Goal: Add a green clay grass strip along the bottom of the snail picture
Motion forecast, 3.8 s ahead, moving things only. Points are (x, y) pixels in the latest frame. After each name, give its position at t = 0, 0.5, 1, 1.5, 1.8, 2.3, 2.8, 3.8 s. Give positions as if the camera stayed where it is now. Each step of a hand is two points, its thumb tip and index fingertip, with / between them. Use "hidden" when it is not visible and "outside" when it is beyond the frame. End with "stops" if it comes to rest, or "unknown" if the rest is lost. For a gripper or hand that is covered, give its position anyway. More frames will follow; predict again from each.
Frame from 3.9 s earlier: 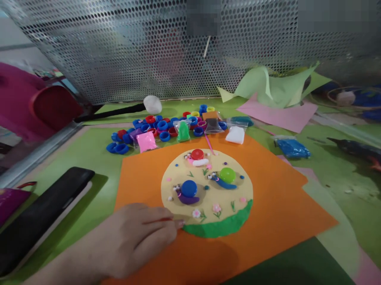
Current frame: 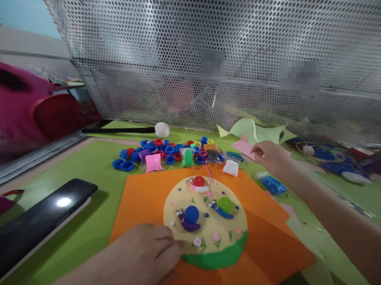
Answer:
round snail picture: (205, 222) (205, 222) (205, 222) (207, 221) (205, 218) (200, 203) stops
orange paper sheet: (208, 234) (208, 234) (208, 234) (208, 234) (203, 238) (194, 224) stops
pink sculpting tool: hidden (240, 194) (244, 201) stops
bag of white clay: (231, 167) (231, 167) (231, 167) (229, 164) (228, 163) (227, 159) stops
left hand: (174, 261)/(180, 262) (180, 252)/(189, 251) (181, 250)/(183, 256) (164, 212)/(166, 179) (166, 204)/(169, 177) (165, 189)/(166, 169) stops
right hand: (247, 151)/(248, 150) (250, 177)/(248, 181) (224, 170)/(226, 163) (208, 176)/(210, 170) (212, 171)/(214, 165) (247, 172)/(241, 173) (234, 188)/(235, 187) (254, 170)/(262, 165)

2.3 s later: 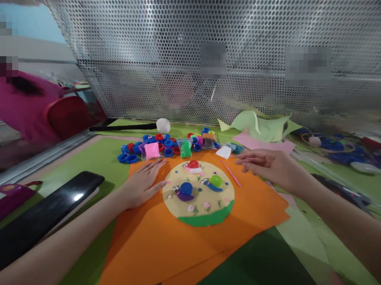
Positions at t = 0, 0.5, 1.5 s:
right hand: (243, 160)/(238, 163) (232, 179)/(234, 178) (251, 160)/(259, 155)

